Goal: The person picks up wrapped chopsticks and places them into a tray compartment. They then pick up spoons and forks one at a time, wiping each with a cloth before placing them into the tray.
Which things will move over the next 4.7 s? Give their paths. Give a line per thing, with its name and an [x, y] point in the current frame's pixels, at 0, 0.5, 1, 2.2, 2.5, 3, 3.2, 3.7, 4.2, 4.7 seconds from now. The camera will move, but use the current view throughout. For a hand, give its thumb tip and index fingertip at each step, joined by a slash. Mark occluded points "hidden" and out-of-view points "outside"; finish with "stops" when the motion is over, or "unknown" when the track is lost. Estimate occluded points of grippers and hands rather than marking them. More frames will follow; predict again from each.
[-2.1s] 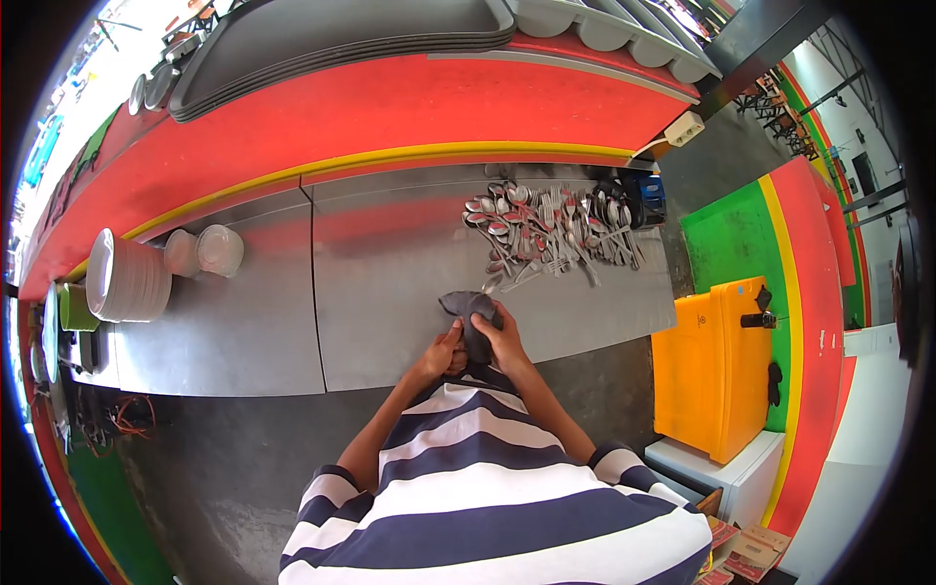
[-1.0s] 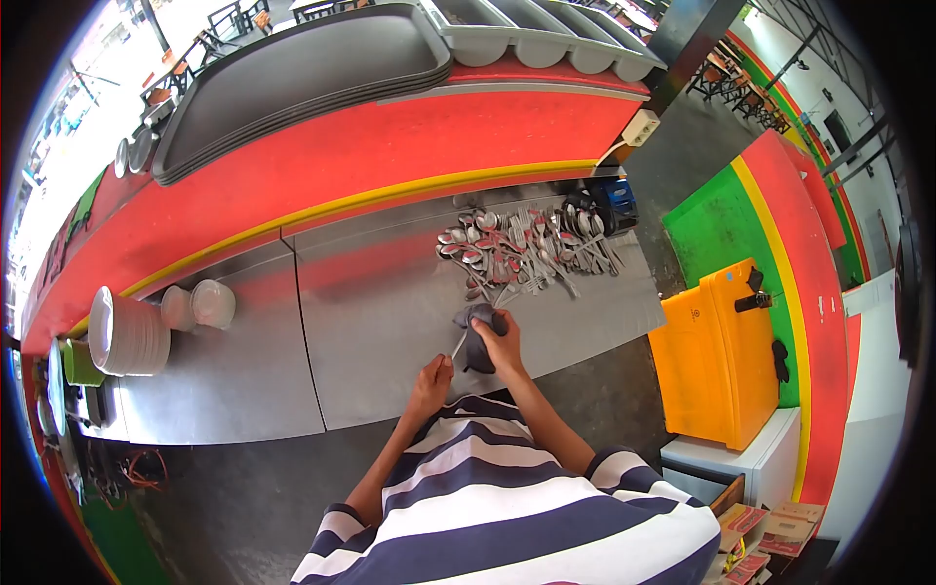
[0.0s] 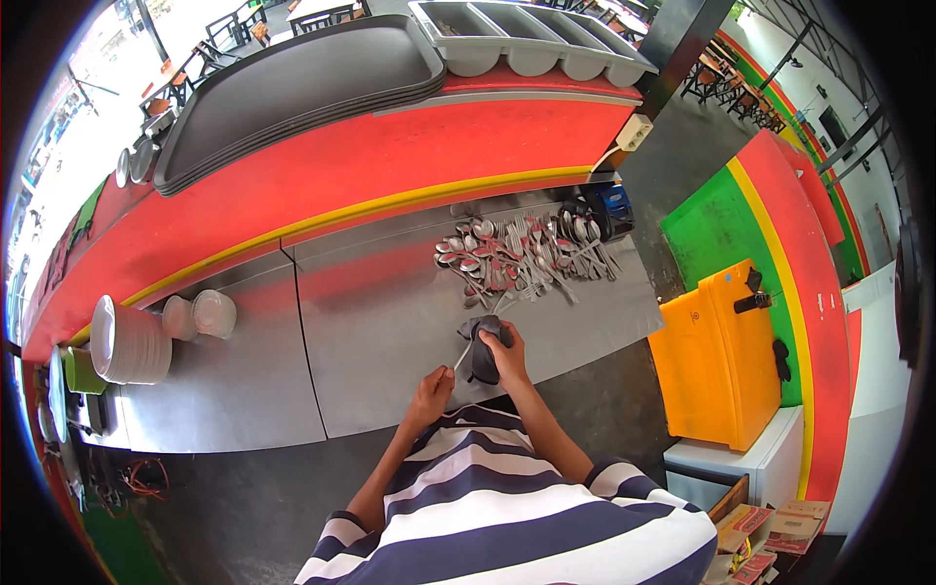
dark grey cloth: [484, 347] [481, 348] [486, 339] [482, 327] [484, 324] [461, 336] [443, 349] [443, 350] [449, 370] [476, 379]
metal spoon: [464, 354] [462, 351] [464, 347] [461, 345] [445, 330] [450, 353] [439, 358] [439, 363] [429, 329] [388, 311]
left hand: [451, 372]/[447, 388] [451, 366]/[451, 378] [452, 361]/[450, 376] [450, 359]/[443, 375] [433, 352]/[433, 373] [444, 357]/[449, 370] [439, 357]/[447, 372] [438, 360]/[444, 374] [436, 340]/[439, 341] [385, 320]/[400, 326]
right hand: [482, 332]/[489, 324] [476, 334]/[484, 325] [480, 326]/[490, 317] [479, 313]/[488, 309] [492, 311]/[486, 307] [460, 327]/[460, 323] [447, 341]/[444, 339] [445, 340]/[441, 340] [435, 376]/[436, 365] [480, 369]/[476, 363]

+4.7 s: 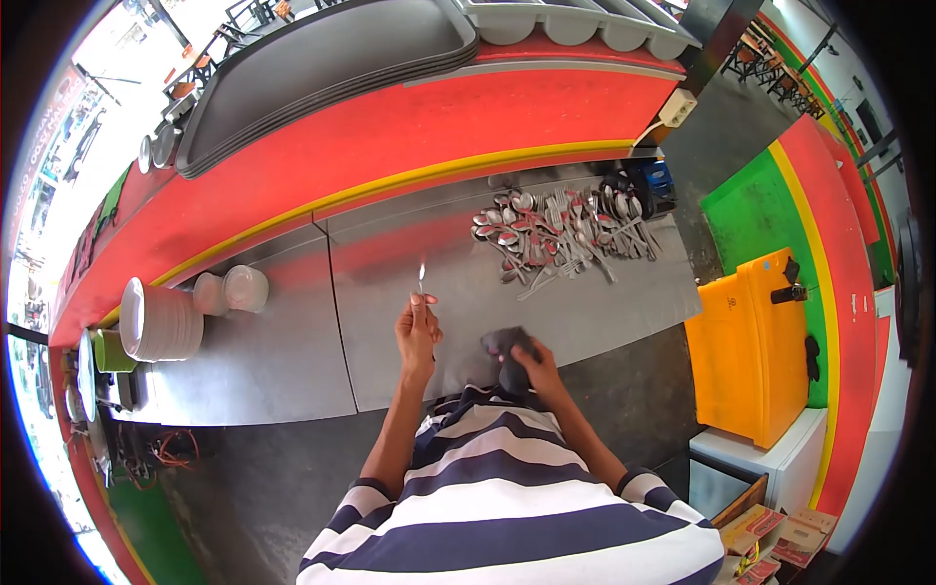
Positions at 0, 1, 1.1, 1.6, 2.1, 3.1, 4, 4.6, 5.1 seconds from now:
dark grey cloth: [510, 358] [577, 302] [573, 325] [569, 321] [582, 333] [581, 281] [587, 291] stops
metal spoon: [421, 288] [574, 301] [593, 297] [592, 285] [593, 295] [598, 273] outside outside outside
left hand: [418, 297]/[434, 304] [569, 315]/[578, 334] [586, 313]/[594, 332] [603, 322]/[608, 333] [601, 292]/[596, 294] [594, 253]/[591, 256] outside outside outside
right hand: [514, 348]/[511, 341] [609, 275]/[598, 275] [605, 298]/[591, 299] [599, 298]/[591, 301] [612, 324]/[596, 320] [618, 294]/[603, 291] outside [568, 3]/outside [555, 1]/[562, 3]

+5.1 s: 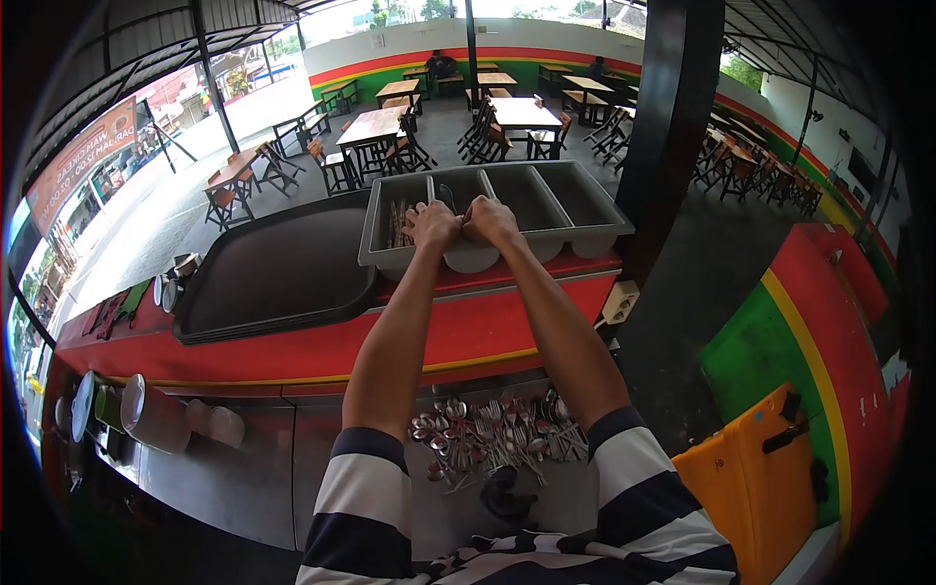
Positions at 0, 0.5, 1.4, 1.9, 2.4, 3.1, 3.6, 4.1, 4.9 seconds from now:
dark grey cloth: [505, 496] [505, 496] [505, 496] [498, 503] [504, 505] [475, 521] [515, 490] [499, 504] [498, 486]
metal fork: [462, 487] [462, 487] [462, 487] [462, 487] [475, 491] [462, 520] [486, 521] [477, 517] [470, 511]
left hand: [463, 220]/[444, 216] [456, 224]/[440, 214] [437, 371]/[436, 371] [451, 500]/[441, 490] [455, 504]/[449, 502] [468, 511]/[465, 508] [480, 538]/[477, 538] [464, 525]/[469, 537] [468, 519]/[466, 524]
right hand: [460, 223]/[473, 220] [466, 227]/[468, 226] [498, 359]/[500, 349] [501, 527]/[508, 504] [507, 527]/[514, 510] [476, 513]/[478, 507] [516, 477]/[530, 477] [525, 484]/[498, 477] [491, 473]/[495, 466]

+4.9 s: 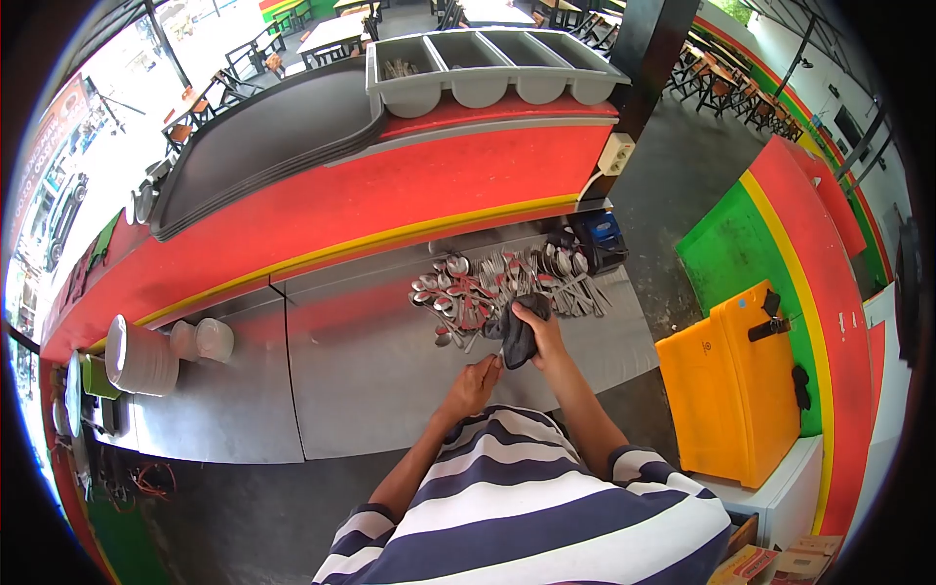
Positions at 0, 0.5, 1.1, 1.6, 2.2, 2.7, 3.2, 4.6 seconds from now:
dark grey cloth: [521, 328] [567, 268] [508, 348] [522, 326] [528, 311] [568, 303] [514, 341] [516, 373]
metal fork: [502, 351] [498, 342] [502, 357] [505, 345] [507, 336] [502, 336] [495, 288] [418, 263]
left hand: [498, 363]/[494, 372] [484, 373]/[480, 391] [496, 362]/[503, 382] [499, 366]/[495, 380] [503, 361]/[500, 385] [495, 362]/[496, 387] [486, 341]/[493, 364] [398, 252]/[411, 256]
right hand: [517, 306]/[517, 302] [581, 255]/[573, 249] [499, 346]/[496, 335] [517, 307]/[519, 301] [525, 292]/[533, 286] [573, 284]/[579, 280] [532, 320]/[515, 321] [507, 368]/[513, 349]

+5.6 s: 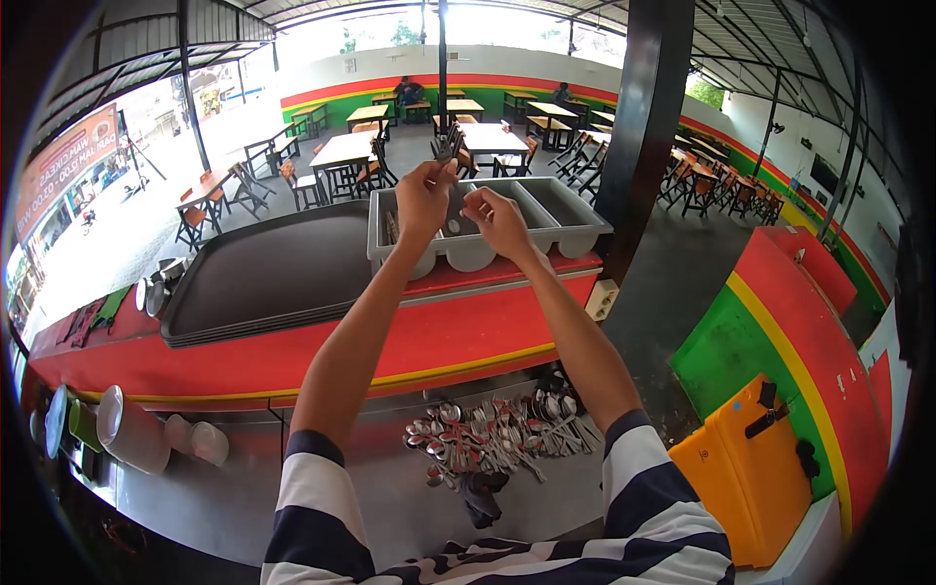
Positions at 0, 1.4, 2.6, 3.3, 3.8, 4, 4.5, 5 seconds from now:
metal fork: [446, 168] [488, 183] [496, 217] hidden hidden hidden hidden hidden
left hand: [455, 165]/[449, 177] [493, 186]/[490, 193] [496, 205]/[492, 203] [499, 215]/[495, 213] [448, 488]/[443, 481] stops
right hand: [465, 211]/[468, 203] [499, 201]/[497, 197] [506, 213]/[517, 211] [534, 201]/[526, 208] [471, 513]/[467, 497] [476, 513]/[469, 496] [473, 510]/[473, 482] [472, 510]/[473, 482]

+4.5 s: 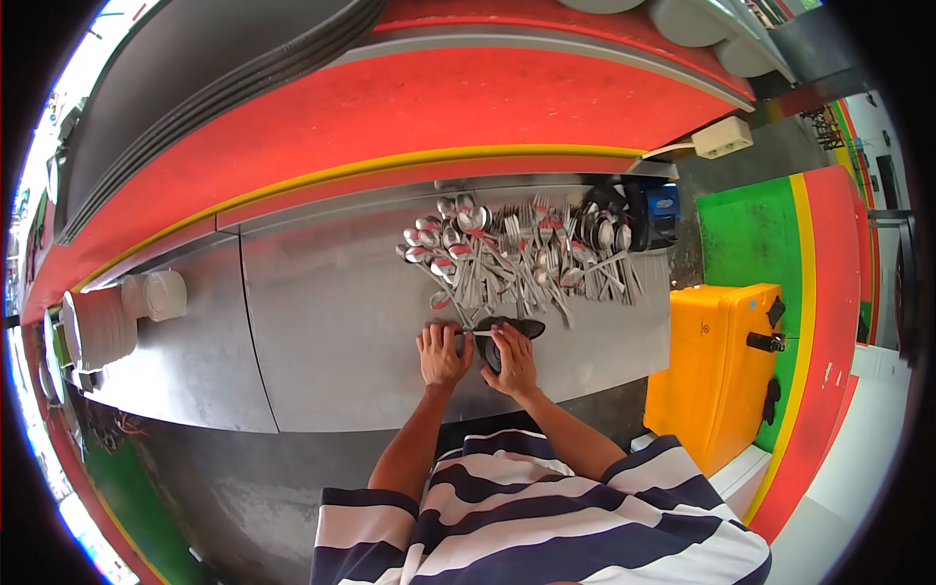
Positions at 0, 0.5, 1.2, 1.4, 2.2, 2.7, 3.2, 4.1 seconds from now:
dark grey cloth: [506, 336] [505, 335] [505, 336] [506, 339] [524, 381] [511, 395] [534, 399] [526, 426]
metal fork: [474, 333] [472, 329] [467, 337] [463, 340] [478, 379] [519, 430] [540, 454] [488, 503]
left hand: [465, 334]/[457, 329] [459, 331]/[454, 325] [466, 334]/[451, 324] [471, 336]/[451, 324] [492, 371]/[479, 376] [519, 413]/[514, 404] [536, 442]/[533, 438] [488, 491]/[500, 490]
right hand: [485, 362]/[493, 331] [483, 361]/[491, 328] [485, 365]/[484, 338] [487, 367]/[485, 342] [507, 409]/[510, 395] [528, 403]/[528, 381] [539, 409]/[541, 398] [539, 452]/[519, 425]

